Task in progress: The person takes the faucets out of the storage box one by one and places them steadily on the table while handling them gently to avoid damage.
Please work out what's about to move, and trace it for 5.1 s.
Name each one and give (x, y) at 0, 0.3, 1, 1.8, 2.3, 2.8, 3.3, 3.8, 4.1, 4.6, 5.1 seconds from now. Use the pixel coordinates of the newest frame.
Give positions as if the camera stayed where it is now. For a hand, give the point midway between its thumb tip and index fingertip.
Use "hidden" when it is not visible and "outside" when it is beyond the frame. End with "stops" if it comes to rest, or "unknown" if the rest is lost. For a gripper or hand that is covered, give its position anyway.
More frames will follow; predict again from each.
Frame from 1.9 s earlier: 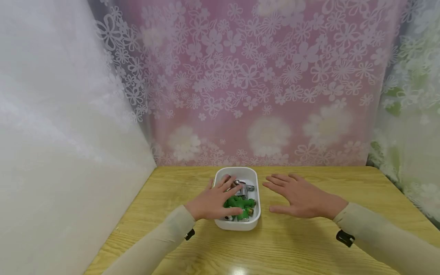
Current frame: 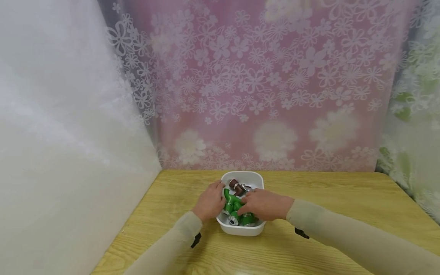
green faucet: (247, 217) (247, 217) (244, 215) (245, 200) (260, 186) (272, 185) (279, 185) (280, 189) (278, 192) (276, 194) (274, 195)
right hand: (248, 214) (248, 214) (244, 211) (248, 198) (262, 188) (275, 185) (281, 186) (283, 191) (281, 193) (278, 195) (276, 195)

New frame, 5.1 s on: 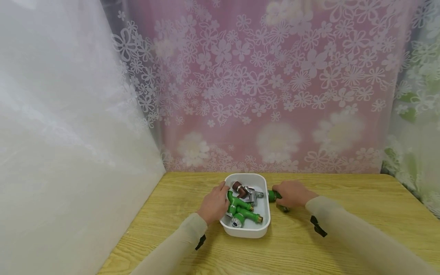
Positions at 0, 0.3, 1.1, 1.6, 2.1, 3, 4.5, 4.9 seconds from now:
right hand: (280, 197) (279, 198) (277, 191) (267, 193) (254, 198) (239, 204) (239, 202) (241, 200)

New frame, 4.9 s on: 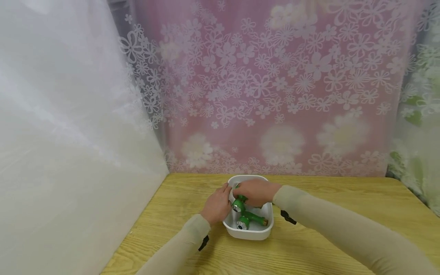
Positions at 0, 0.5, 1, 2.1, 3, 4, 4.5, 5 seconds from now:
green faucet: (241, 200) (248, 195) (266, 188) (297, 191) (302, 197) stops
right hand: (245, 202) (251, 196) (266, 191) (297, 194) (302, 198) (302, 199) (302, 198) (296, 196)

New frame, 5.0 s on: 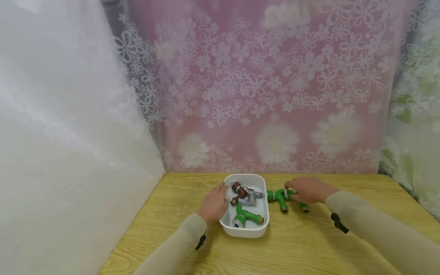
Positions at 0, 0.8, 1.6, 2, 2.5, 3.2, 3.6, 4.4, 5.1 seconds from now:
green faucet: (245, 215) (245, 215) (245, 215) (245, 215) (243, 216) (244, 216) (243, 216) (245, 206) (260, 194)
right hand: (291, 194) (269, 197) (250, 202) (243, 207) (243, 217) (246, 219) (246, 218) (246, 208) (260, 197)

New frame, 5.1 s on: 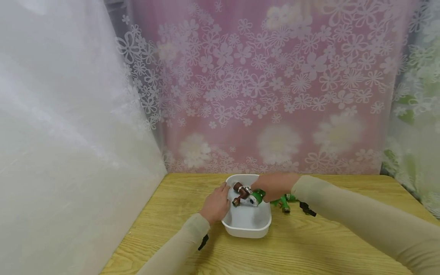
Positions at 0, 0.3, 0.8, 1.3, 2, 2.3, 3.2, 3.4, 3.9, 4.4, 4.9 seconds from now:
green faucet: (262, 195) (271, 190) (289, 191) (302, 192) (313, 191) (316, 193) (319, 194) (319, 194) stops
right hand: (263, 197) (274, 195) (290, 194) (302, 193) (312, 193) (314, 195) (320, 194) (319, 194) (320, 195) (319, 194) (305, 189)

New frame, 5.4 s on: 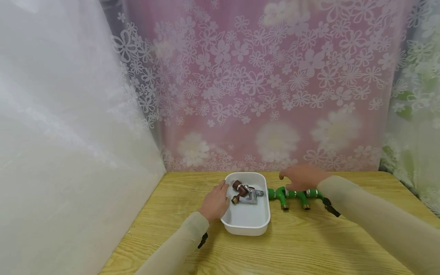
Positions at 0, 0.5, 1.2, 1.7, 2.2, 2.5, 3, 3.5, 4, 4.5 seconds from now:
silver faucet: (252, 196) (252, 196) (252, 196) (252, 196) (249, 198) (248, 199) (247, 199) (245, 194) (253, 188) (275, 185)
right hand: (286, 185) (271, 186) (255, 189) (252, 195) (255, 199) (257, 200) (256, 201) (252, 196) (262, 193) (284, 189)

